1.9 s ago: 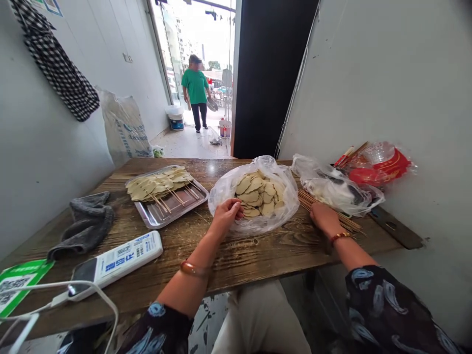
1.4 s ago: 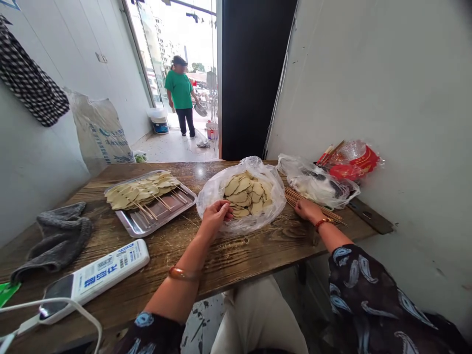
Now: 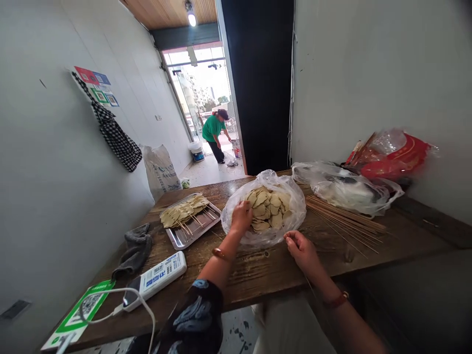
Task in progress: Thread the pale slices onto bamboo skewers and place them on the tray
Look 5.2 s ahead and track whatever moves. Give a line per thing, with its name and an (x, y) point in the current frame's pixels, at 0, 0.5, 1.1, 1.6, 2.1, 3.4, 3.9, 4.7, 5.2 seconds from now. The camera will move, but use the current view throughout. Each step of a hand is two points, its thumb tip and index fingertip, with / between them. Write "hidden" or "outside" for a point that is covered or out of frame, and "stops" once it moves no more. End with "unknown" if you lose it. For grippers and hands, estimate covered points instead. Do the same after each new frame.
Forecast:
bamboo skewer: (304, 273) (305, 276) (306, 277) (301, 272) (285, 277) (284, 274) (283, 271) (281, 269) (280, 267)
pale oval slice: hidden hidden hidden (253, 221) (255, 223) (259, 225) (263, 227) stops
left hand: (250, 210)/(251, 204) (248, 208)/(250, 204) (248, 211)/(247, 210) (251, 222)/(250, 221) (253, 222)/(252, 222) (257, 225)/(256, 224) (263, 230)/(262, 227) stops
right hand: (287, 239)/(284, 241) (287, 240)/(283, 241) (287, 240)/(283, 241) (284, 242)/(280, 241) (270, 252)/(266, 248) (270, 250)/(265, 245) (270, 248)/(265, 243) (270, 250)/(268, 254) (270, 249)/(269, 253)

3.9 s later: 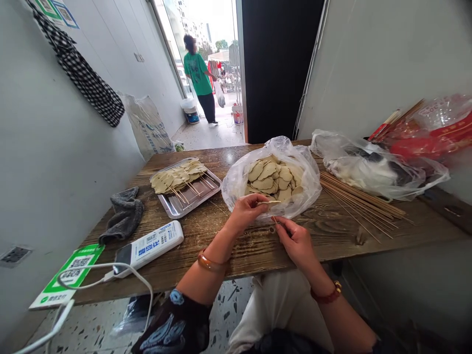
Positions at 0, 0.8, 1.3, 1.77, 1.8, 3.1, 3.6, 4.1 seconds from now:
bamboo skewer: (290, 250) (288, 248) (287, 246) (286, 244) (286, 244) (282, 221) (289, 219) (286, 216)
pale oval slice: (271, 203) (268, 204) (271, 206) (270, 204) (270, 204) (278, 213) (287, 208) (285, 208)
left hand: (271, 206)/(269, 203) (266, 203)/(265, 201) (269, 205)/(268, 204) (269, 205)/(265, 204) (269, 205)/(265, 204) (267, 201)/(268, 201) (257, 203)/(261, 202) (269, 182)/(263, 164)
right hand: (277, 225)/(270, 219) (277, 228)/(273, 231) (277, 227)/(274, 229) (277, 226)/(274, 230) (277, 226)/(274, 230) (283, 226)/(278, 225) (291, 223)/(285, 219) (290, 222)/(282, 221)

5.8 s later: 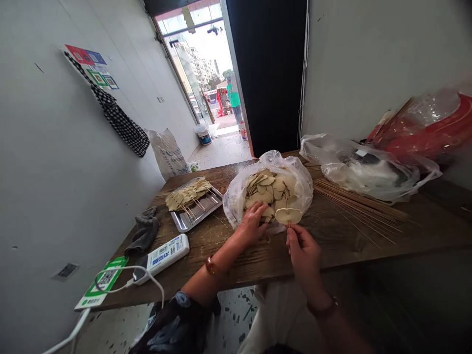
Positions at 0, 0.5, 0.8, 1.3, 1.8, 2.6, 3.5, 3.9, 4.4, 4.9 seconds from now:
bamboo skewer: (289, 224) (287, 225) (285, 226) (282, 227) (275, 234) (268, 236) stops
pale oval slice: (288, 216) (286, 217) (285, 218) (281, 220) (272, 226) (266, 229) stops
pale oval slice: hidden hidden hidden (254, 202) (252, 208) (252, 205) (256, 209) (254, 209) (257, 212) (258, 211)
left hand: (265, 221)/(268, 205) (252, 210)/(258, 204) (250, 211)/(258, 207) (250, 205)/(253, 205) (251, 206)/(254, 205) (250, 206)/(251, 203) (257, 210)/(257, 208) (252, 209)/(254, 207) (254, 210)/(256, 210) (256, 212)/(255, 209)

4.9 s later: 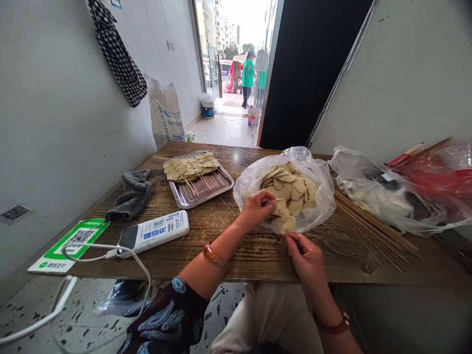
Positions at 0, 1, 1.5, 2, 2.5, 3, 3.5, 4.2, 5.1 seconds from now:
bamboo skewer: (285, 232) (288, 234) (288, 231) (285, 228) (289, 231) (304, 230) (302, 229) (286, 234) (282, 237)
pale oval slice: (283, 225) (286, 225) (286, 223) (279, 214) (287, 223) (304, 224) (301, 223) (285, 229) (280, 232)
pale oval slice: (280, 206) (285, 209) (286, 208) (276, 199) (286, 208) (304, 211) (301, 210) (282, 216) (276, 219)
left hand: (277, 206)/(276, 203) (289, 216)/(288, 212) (287, 209)/(287, 212) (282, 202)/(282, 203) (292, 213)/(290, 216) (270, 192)/(270, 193) (268, 210)/(272, 208) (264, 192)/(264, 191) (265, 192)/(262, 189)
right hand: (288, 238)/(282, 238) (292, 238)/(286, 237) (290, 237)/(285, 236) (289, 237)/(283, 237) (291, 235)/(287, 239) (305, 235)/(300, 239) (304, 234)/(298, 237) (289, 238)/(286, 246) (285, 242)/(282, 250)

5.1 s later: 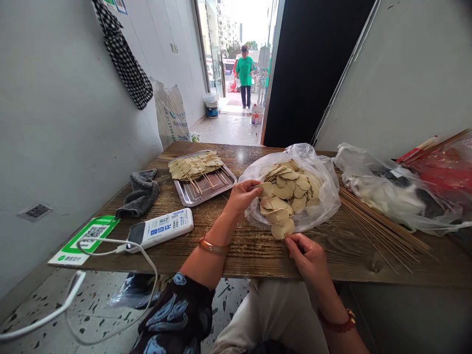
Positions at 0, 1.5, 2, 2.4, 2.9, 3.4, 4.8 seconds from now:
pale oval slice: (266, 189) (269, 192) (270, 194) (271, 195) (272, 194) (279, 199) (278, 197)
left hand: (266, 189)/(264, 186) (269, 193)/(268, 191) (270, 193)/(269, 193) (272, 194)/(271, 193) (271, 195)/(268, 193) (278, 198)/(277, 197) (283, 201)/(282, 198)
right hand: (287, 239)/(285, 247) (288, 239)/(284, 245) (287, 240)/(284, 244) (288, 239)/(284, 243) (288, 238)/(285, 243) (293, 236)/(288, 240) (291, 234)/(286, 236)

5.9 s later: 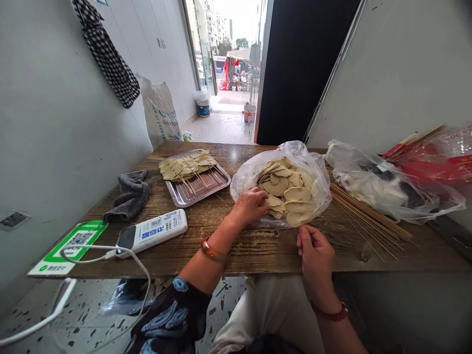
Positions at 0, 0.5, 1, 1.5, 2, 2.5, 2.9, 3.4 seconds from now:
bamboo skewer: (300, 219) (293, 221) (277, 227) stops
pale oval slice: (300, 218) (293, 220) (278, 227) stops
pale oval slice: (299, 206) (291, 209) (273, 218) stops
pale oval slice: (297, 195) (289, 196) (268, 207) stops
pale oval slice: (271, 201) (264, 191) (255, 185) (257, 183) (261, 184) (260, 188) stops
left hand: (267, 206)/(270, 202) (261, 191)/(261, 193) (253, 183)/(251, 181) (255, 184)/(253, 181) (261, 188)/(259, 186) (257, 187)/(254, 184) (260, 189)/(258, 188) (260, 188)/(256, 187)
right hand: (302, 228)/(297, 230) (296, 230)/(291, 232) (283, 236)/(278, 240) stops

